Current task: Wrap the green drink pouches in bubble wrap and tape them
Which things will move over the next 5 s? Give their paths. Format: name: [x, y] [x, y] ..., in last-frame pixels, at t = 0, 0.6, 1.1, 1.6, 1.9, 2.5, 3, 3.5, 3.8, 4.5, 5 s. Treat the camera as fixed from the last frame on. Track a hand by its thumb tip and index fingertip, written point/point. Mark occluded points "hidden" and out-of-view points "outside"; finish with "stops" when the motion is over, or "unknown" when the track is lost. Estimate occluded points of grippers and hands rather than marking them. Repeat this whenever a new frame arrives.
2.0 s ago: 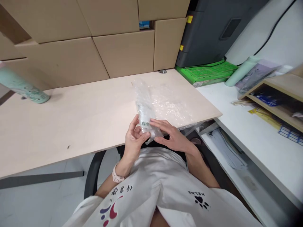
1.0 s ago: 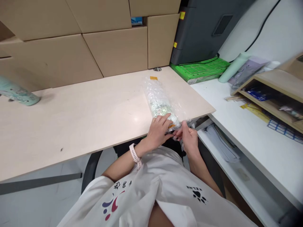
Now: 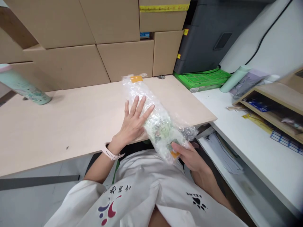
green and white drink pouch: [163, 131] [164, 126] [147, 119] [144, 118] [145, 119] [138, 120] [139, 118] [137, 117] [132, 119] [149, 117] [145, 117]
clear bubble wrap sheet with orange tape: [156, 118] [168, 125] [149, 120] [146, 119] [148, 119] [141, 108] [153, 108] [153, 108] [161, 109] stops
left hand: [145, 121]/[153, 106] [145, 146]/[157, 119] [147, 120]/[131, 105] [156, 136]/[148, 112] [155, 134]/[144, 111] [142, 127]/[129, 112] [152, 132]/[152, 125] [149, 128]/[152, 127] [127, 124]/[127, 121] [139, 133]/[140, 127] [141, 134]/[141, 129]
right hand: [173, 142]/[167, 140] [166, 142]/[160, 137] [164, 129]/[160, 134] [150, 124]/[148, 112] [160, 117]/[161, 108] [152, 111]/[147, 110] [178, 115]/[180, 109] [178, 114]/[179, 109] [196, 112]/[198, 106] [158, 124]/[157, 114] [149, 119]/[144, 116]

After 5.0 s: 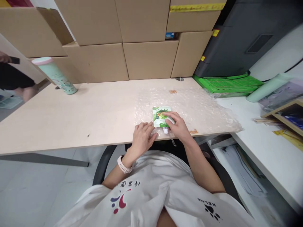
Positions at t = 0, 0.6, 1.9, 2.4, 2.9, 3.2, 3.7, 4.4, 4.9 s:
green and white drink pouch: [162, 117] [145, 120] [149, 121] [169, 116] [168, 117] [169, 120] [173, 121] [175, 119] [175, 119]
clear bubble wrap sheet with orange tape: [182, 111] [180, 112] [183, 112] [193, 110] [196, 110] [196, 111] [189, 108] [190, 108] [191, 108]
left hand: [156, 133]/[157, 129] [132, 120]/[127, 114] [148, 128]/[135, 113] [177, 125]/[178, 123] [179, 131]/[181, 131] [166, 125]/[156, 113] [182, 135]/[175, 113] [182, 134]/[185, 126] [179, 130]/[168, 113]
right hand: [166, 120]/[162, 116] [152, 122]/[146, 120] [160, 125]/[153, 122] [175, 134]/[169, 136] [182, 124]/[175, 120] [178, 127]/[172, 120] [181, 120]/[170, 116] [193, 125]/[187, 124] [185, 129]/[179, 123]

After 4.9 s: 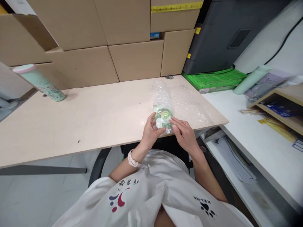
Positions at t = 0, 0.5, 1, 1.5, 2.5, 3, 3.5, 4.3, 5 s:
green and white drink pouch: [164, 119] [157, 123] [166, 118] [180, 118] [176, 135] [178, 136] [159, 116] [155, 117] [141, 120]
clear bubble wrap sheet with orange tape: [178, 106] [171, 113] [177, 110] [181, 109] [169, 120] [186, 134] [161, 119] [155, 119] [146, 106]
left hand: [168, 128]/[157, 113] [162, 133]/[151, 116] [167, 128]/[159, 115] [187, 137]/[192, 129] [153, 119]/[170, 106] [172, 130]/[174, 116] [160, 121]/[148, 107] [156, 124]/[156, 112] [138, 118]/[126, 109]
right hand: [173, 127]/[168, 121] [170, 130]/[165, 124] [169, 134]/[166, 125] [189, 132]/[190, 140] [182, 144]/[177, 142] [186, 150]/[181, 141] [167, 126]/[169, 133] [167, 120]/[166, 109] [156, 101]/[147, 96]

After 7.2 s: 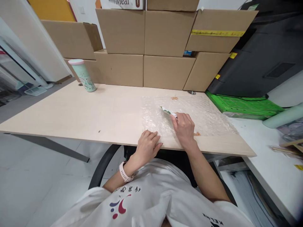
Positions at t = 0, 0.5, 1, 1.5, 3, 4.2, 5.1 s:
green and white drink pouch: [168, 112] [155, 121] [154, 121] [155, 120] [167, 124] [177, 129] [170, 132]
clear bubble wrap sheet with orange tape: [185, 118] [186, 117] [186, 117] [188, 118] [195, 123] [191, 125] [178, 121]
left hand: [162, 143]/[162, 139] [157, 140]/[160, 140] [141, 128]/[136, 122] [153, 126]/[147, 117] [161, 130]/[154, 121] [179, 144]/[173, 128] [178, 146]/[171, 131]
right hand: [171, 116]/[171, 115] [157, 134]/[154, 130] [156, 137]/[155, 131] [154, 139]/[152, 130] [176, 131]/[170, 125] [187, 139]/[179, 133] [172, 150]/[170, 133]

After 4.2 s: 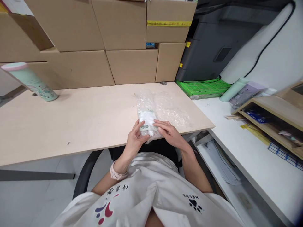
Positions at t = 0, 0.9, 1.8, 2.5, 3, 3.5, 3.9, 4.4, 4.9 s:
green and white drink pouch: [147, 122] [142, 126] [148, 120] [167, 118] [152, 128] [152, 131] [157, 135] [156, 144] [145, 121]
clear bubble wrap sheet with orange tape: [160, 115] [149, 114] [157, 111] [166, 110] [151, 119] [151, 123] [148, 122] [160, 141] [147, 124]
left hand: [152, 135]/[145, 122] [153, 137]/[144, 124] [145, 126]/[142, 113] [171, 131]/[176, 130] [156, 144]/[163, 141] [151, 158]/[163, 141] [135, 128]/[146, 118] [143, 126]/[145, 118] [145, 128]/[129, 112]
right hand: [159, 128]/[152, 125] [149, 142]/[144, 127] [151, 133]/[151, 125] [177, 131]/[171, 137] [160, 136]/[151, 141] [160, 139]/[158, 139] [165, 143]/[167, 131] [167, 153]/[176, 128] [150, 129]/[165, 112]

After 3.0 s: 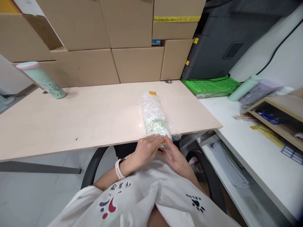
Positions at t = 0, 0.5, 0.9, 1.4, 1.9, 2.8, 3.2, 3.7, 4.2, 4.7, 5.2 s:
green and white drink pouch: [157, 126] [157, 129] [162, 133] [161, 142] [150, 119] [150, 116] [139, 113] [140, 117] [134, 110] [133, 113] [133, 112]
clear bubble wrap sheet with orange tape: [156, 117] [156, 121] [153, 120] [166, 139] [152, 122] [151, 117] [148, 110] [152, 110] [155, 107] [153, 109] [153, 109]
left hand: [161, 142]/[168, 140] [156, 156]/[169, 139] [140, 125]/[152, 115] [149, 124]/[151, 115] [150, 126]/[134, 109] [156, 132]/[149, 113] [135, 118]/[125, 107] [156, 135]/[156, 127] [125, 121]/[126, 114] [115, 122]/[103, 109] [122, 127]/[126, 124]
right hand: [165, 135]/[156, 138] [165, 137]/[162, 138] [170, 141]/[172, 129] [173, 151]/[182, 127] [155, 127]/[171, 110] [162, 118]/[160, 112] [151, 105]/[142, 105] [179, 109]/[173, 104] [186, 109]/[180, 104] [172, 107]/[169, 100] [143, 113]/[140, 108]

